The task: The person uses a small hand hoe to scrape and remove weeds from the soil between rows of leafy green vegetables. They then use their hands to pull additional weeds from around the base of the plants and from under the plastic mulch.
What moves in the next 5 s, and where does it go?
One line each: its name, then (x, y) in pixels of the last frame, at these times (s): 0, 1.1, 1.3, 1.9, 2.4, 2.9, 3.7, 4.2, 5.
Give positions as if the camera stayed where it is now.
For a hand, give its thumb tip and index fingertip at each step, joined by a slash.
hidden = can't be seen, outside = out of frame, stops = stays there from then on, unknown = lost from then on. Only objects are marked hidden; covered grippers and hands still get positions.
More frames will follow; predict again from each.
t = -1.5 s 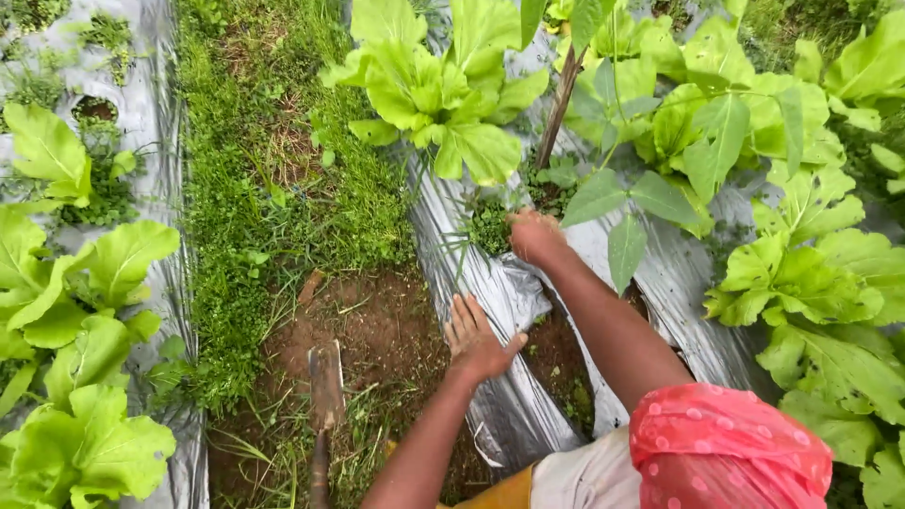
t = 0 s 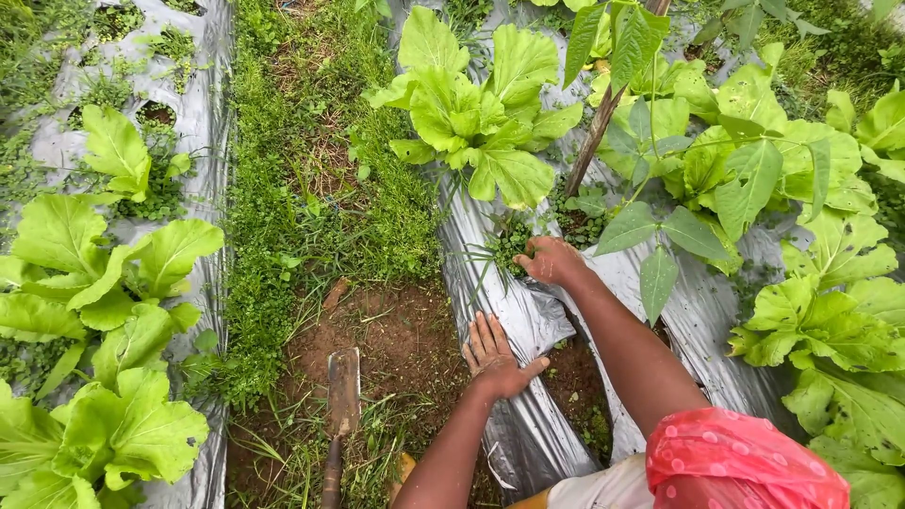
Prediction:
right hand: (520, 260)/(528, 260) (522, 270)/(520, 271) (525, 266)/(521, 266) (513, 272)/(523, 265) (513, 263)/(519, 262) (520, 261)/(524, 259) (511, 250)/(515, 234) (518, 252)/(518, 254) (507, 259)/(507, 259)

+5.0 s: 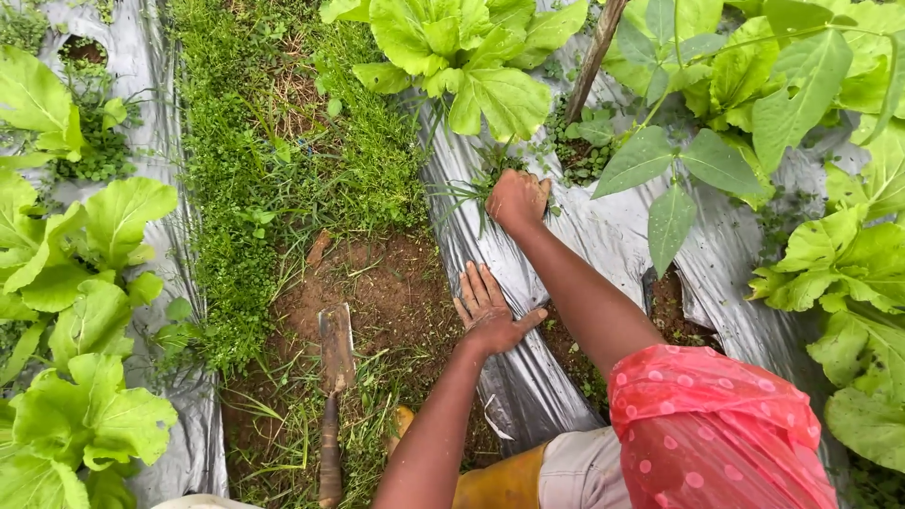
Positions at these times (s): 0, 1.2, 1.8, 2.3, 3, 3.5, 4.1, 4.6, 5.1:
grassy weed clump: (496, 181) (502, 176) (505, 173) (509, 176) (511, 178) (511, 178) (513, 177) (511, 176) (498, 152)
right hand: (500, 199)/(501, 198) (499, 192)/(505, 198) (501, 191)/(510, 195) (498, 194)/(510, 200) (497, 200)/(511, 207) (499, 205)/(509, 210) (496, 193)/(512, 208) (495, 188)/(509, 205) (474, 160)/(488, 174)

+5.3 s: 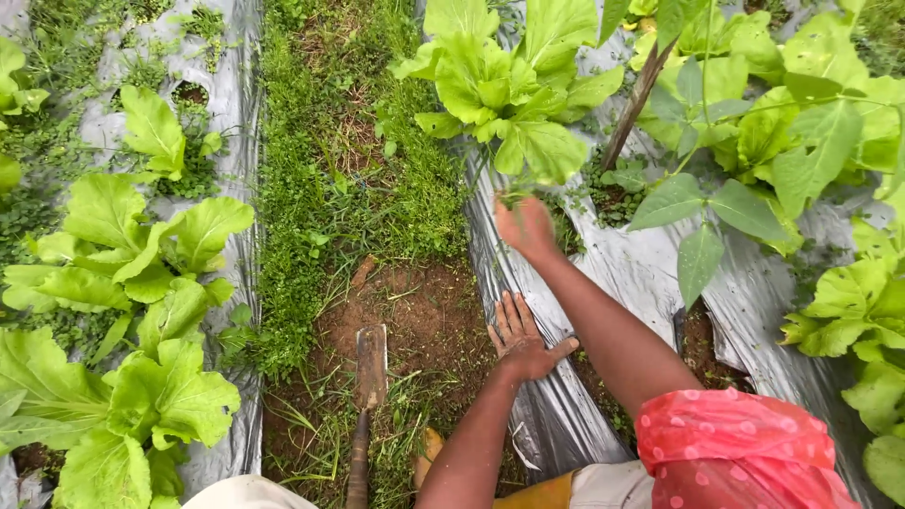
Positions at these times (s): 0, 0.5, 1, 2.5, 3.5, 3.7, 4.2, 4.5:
grassy weed clump: (515, 195) (387, 327) stops
handful of small green weeds: hidden (554, 220) (551, 217) (554, 209) (554, 209) (558, 214) (561, 202) (548, 200)
left hand: (584, 338)/(517, 291) (578, 345)/(517, 298) (579, 339)/(515, 294) (578, 336)/(517, 292) (582, 319)/(521, 287) (580, 326)/(518, 287) stops
right hand: (488, 206)/(513, 207) (392, 310)/(385, 285) (564, 245)/(571, 233) (566, 237)/(567, 235) (575, 246)/(578, 248) (579, 241)/(583, 241) (573, 218)/(573, 205) (554, 215)/(553, 191)

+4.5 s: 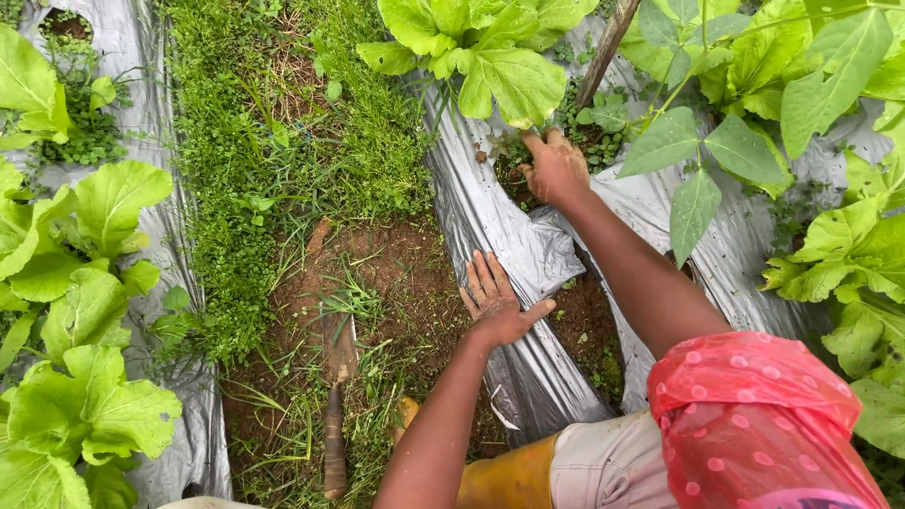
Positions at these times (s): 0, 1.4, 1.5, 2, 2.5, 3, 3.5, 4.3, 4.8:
handful of small green weeds: (520, 150) (516, 148) (519, 145) (528, 154) (521, 151) (523, 168) (514, 174) (502, 174) (355, 274)
left hand: (559, 297)/(492, 252) (558, 300)/(491, 254) (559, 299)/(491, 254) (557, 300)/(491, 255) (556, 299)/(490, 255) (557, 300)/(491, 256) (557, 301)/(490, 256) (550, 306)/(491, 268) (552, 312)/(502, 288)
right hand: (528, 166)/(526, 138) (517, 155)/(518, 153) (518, 154)/(520, 149) (534, 166)/(526, 149) (525, 163)/(518, 160) (538, 179)/(530, 170) (528, 184)/(529, 180) (507, 197)/(507, 199) (442, 221)/(422, 190)

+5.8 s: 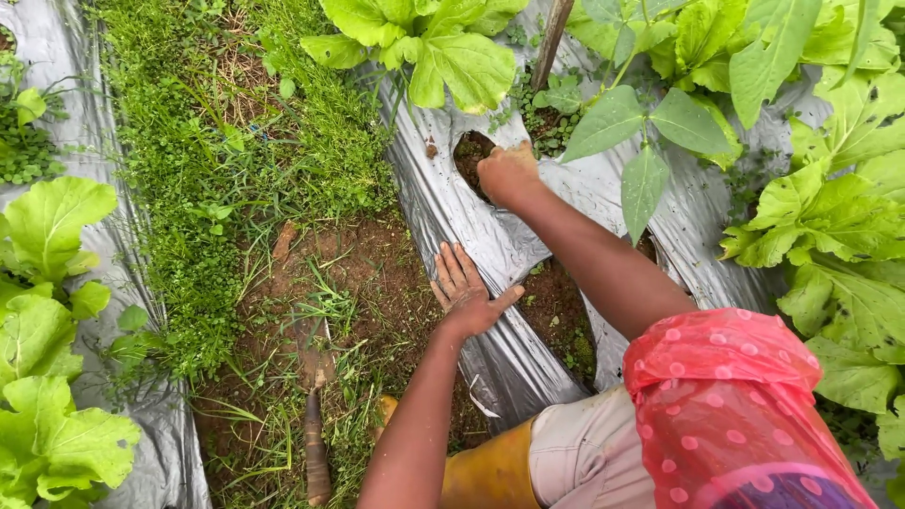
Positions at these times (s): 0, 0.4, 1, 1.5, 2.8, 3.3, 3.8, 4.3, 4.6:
small leafy weed bunch: (547, 117) (547, 117) (547, 117) (550, 119) (516, 107) (510, 103) (500, 87) (526, 91) (524, 97)
right hand: (497, 176)/(497, 179) (514, 152)/(520, 165) (576, 129)/(597, 126) (591, 124)/(602, 120) (535, 125)/(541, 107) (532, 114)/(527, 110) (521, 89)/(511, 111) (519, 110)/(517, 109) (518, 100)/(528, 121)

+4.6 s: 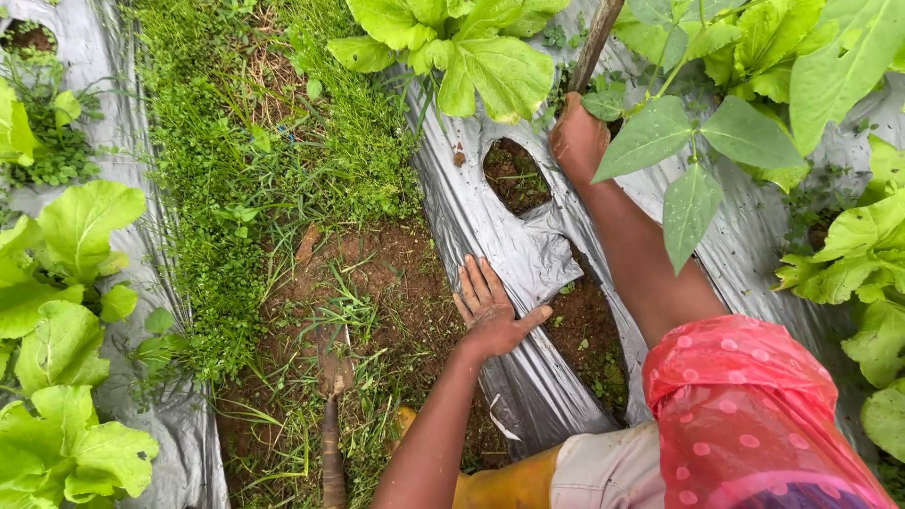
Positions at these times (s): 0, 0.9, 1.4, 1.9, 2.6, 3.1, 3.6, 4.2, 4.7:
small leafy weed bunch: (563, 109) (559, 128) (557, 114) (564, 111) (567, 113) (559, 114) (570, 107) stops
right hand: (554, 106)/(563, 127) (567, 145)/(567, 132) (553, 120)/(563, 122) (559, 116)/(564, 123) (577, 132)/(570, 108) (566, 135)/(572, 135) (571, 118)/(582, 108) (569, 119)/(578, 116) (568, 119)/(575, 106)

